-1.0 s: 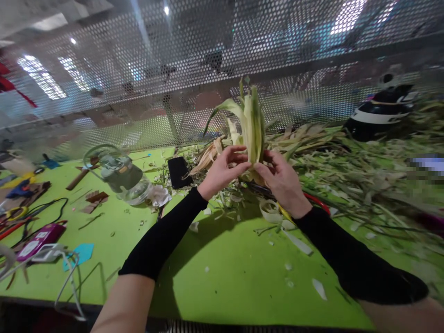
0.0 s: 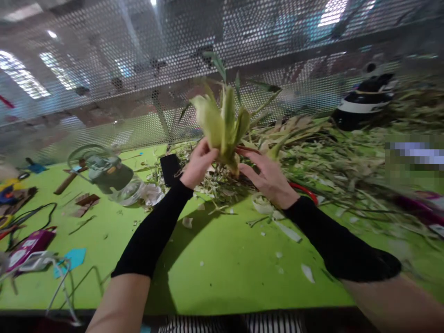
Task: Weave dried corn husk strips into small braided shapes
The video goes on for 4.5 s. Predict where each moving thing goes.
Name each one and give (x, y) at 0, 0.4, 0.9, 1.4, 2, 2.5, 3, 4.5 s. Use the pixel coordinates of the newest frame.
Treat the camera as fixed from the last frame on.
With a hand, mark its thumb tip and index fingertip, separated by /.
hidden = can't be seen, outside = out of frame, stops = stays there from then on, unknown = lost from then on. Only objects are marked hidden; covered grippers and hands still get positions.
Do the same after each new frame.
green corn husk bundle: (223, 130) (174, 118) (180, 123) (179, 123) (187, 123) (213, 116) (211, 130) (234, 117)
left hand: (224, 148)/(218, 141) (177, 125)/(169, 129) (181, 134)/(174, 137) (182, 135)/(175, 134) (186, 132)/(182, 134) (206, 129)/(209, 122) (199, 134)/(203, 128) (223, 135)/(223, 122)
right hand: (237, 162)/(231, 150) (242, 165)/(243, 164) (251, 160)/(250, 164) (262, 141)/(269, 148) (275, 150)/(273, 144) (215, 147)/(225, 135) (250, 116)/(243, 124) (226, 141)/(234, 129)

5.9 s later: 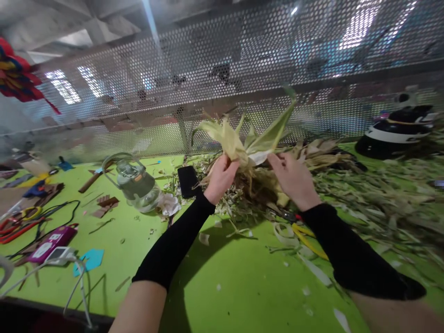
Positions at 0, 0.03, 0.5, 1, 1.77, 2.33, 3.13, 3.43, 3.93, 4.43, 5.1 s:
green corn husk bundle: (236, 144) (237, 144) (240, 146) (239, 147) (233, 147) (238, 126) (237, 146) stops
pale corn husk strip: hidden hidden (271, 142) (275, 146) (263, 155) (259, 158) (237, 159) (241, 152) (250, 175) (250, 169) (246, 181)
left hand: (241, 160)/(242, 156) (243, 161)/(244, 156) (252, 163)/(247, 157) (252, 164)/(238, 157) (248, 166)/(242, 164) (240, 141)/(231, 139) (231, 153)/(227, 159) (237, 163)/(231, 168) (244, 184)/(237, 181) (245, 173)/(237, 173) (239, 174)/(235, 178)
right hand: (263, 154)/(266, 158) (259, 155)/(266, 157) (261, 155)/(258, 161) (279, 149)/(275, 154) (265, 153)/(274, 167) (266, 145)/(269, 155) (236, 173)/(242, 171) (236, 170)/(243, 173) (243, 168)/(245, 168) (240, 167)/(244, 168) (236, 173)/(241, 174)

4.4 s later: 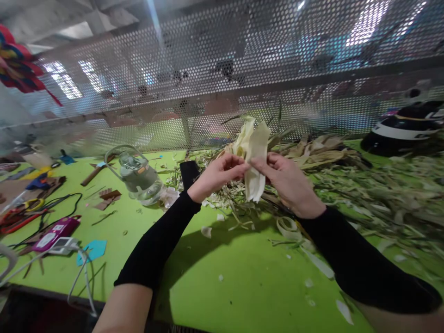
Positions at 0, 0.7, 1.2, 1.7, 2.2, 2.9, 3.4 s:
pale corn husk strip: (256, 162) (251, 174) (242, 176) (270, 159) (229, 163) (226, 155) (243, 141)
left hand: (252, 165)/(243, 166) (244, 168)/(240, 172) (236, 172)/(233, 173) (229, 159)/(230, 148) (222, 146)/(218, 154) (194, 143)/(195, 144) (188, 142)/(190, 143)
right hand: (246, 159)/(250, 162) (242, 166)/(247, 168) (236, 171)/(245, 179) (258, 153)/(263, 162) (230, 183)/(236, 191) (246, 164)/(252, 174) (260, 150)/(268, 153)

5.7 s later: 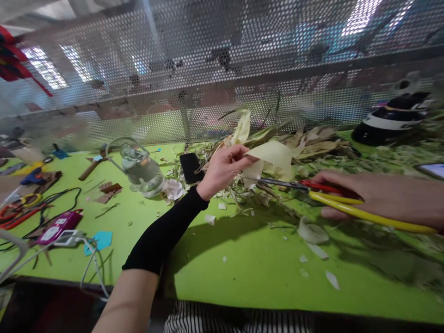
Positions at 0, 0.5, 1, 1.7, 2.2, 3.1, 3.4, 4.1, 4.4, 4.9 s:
pale corn husk strip: (267, 155) (270, 159) (237, 154) (244, 170) (237, 162) (247, 162) (248, 163) (250, 161) (257, 161) (256, 159)
red and yellow handled scissors: (330, 197) (325, 199) (331, 186) (292, 187) hidden hidden (322, 189) stops
left hand: (259, 156)/(251, 163) (261, 159)/(253, 166) (240, 157)/(239, 154) (246, 179)/(248, 178) (240, 170)/(243, 168) (251, 167)/(247, 167) (252, 168)/(248, 168) (246, 170)/(242, 171) (245, 171)/(243, 171) (253, 170)/(244, 172)
right hand: (304, 205)/(311, 197) (301, 203)/(308, 194) (305, 192)/(317, 182) (273, 192)/(279, 188) unknown

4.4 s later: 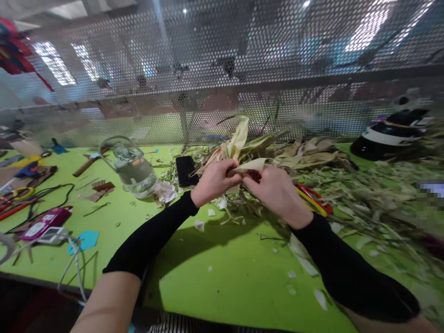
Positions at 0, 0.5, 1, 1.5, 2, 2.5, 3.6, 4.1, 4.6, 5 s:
pale corn husk strip: (250, 166) (249, 165) (237, 163) (235, 152) (252, 144) (259, 163) (234, 166) (244, 173) (251, 169) (239, 172)
left hand: (237, 176)/(234, 176) (244, 176)/(235, 177) (243, 158)/(239, 159) (240, 153)/(235, 161) (245, 163)/(239, 157) (247, 163)/(239, 165) (247, 164)/(240, 161) (251, 167)/(239, 166) (255, 169)/(241, 165) (246, 168)/(241, 164)
right hand: (244, 174)/(244, 178) (248, 172)/(248, 179) (284, 161)/(280, 160) (243, 172)/(243, 176) (246, 164)/(246, 167) (245, 171)/(255, 167) (243, 167)/(246, 168) (250, 173)/(250, 173) (246, 172)/(255, 164) (244, 167)/(251, 167)

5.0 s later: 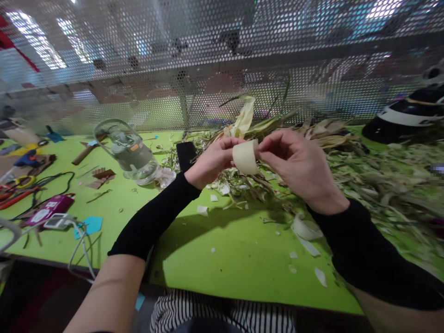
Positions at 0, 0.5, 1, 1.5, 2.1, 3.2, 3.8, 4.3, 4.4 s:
pale corn husk strip: (246, 156) (257, 157) (267, 149) (239, 155) (271, 153) (263, 149) (252, 152) (248, 156) (246, 139)
left hand: (254, 151)/(248, 148) (257, 150)/(246, 152) (264, 151)/(249, 151) (247, 148)/(249, 148) (262, 149)/(248, 151) (252, 147)/(246, 152) (256, 145)/(246, 149) (258, 150)/(247, 149) (251, 147)/(248, 148)
right hand: (252, 151)/(260, 150) (261, 155)/(258, 156) (253, 157)/(266, 146) (251, 153)/(253, 151) (257, 159)/(266, 150) (259, 156)/(260, 154) (248, 150)/(257, 145) (249, 149)/(262, 143) (252, 150)/(261, 141)

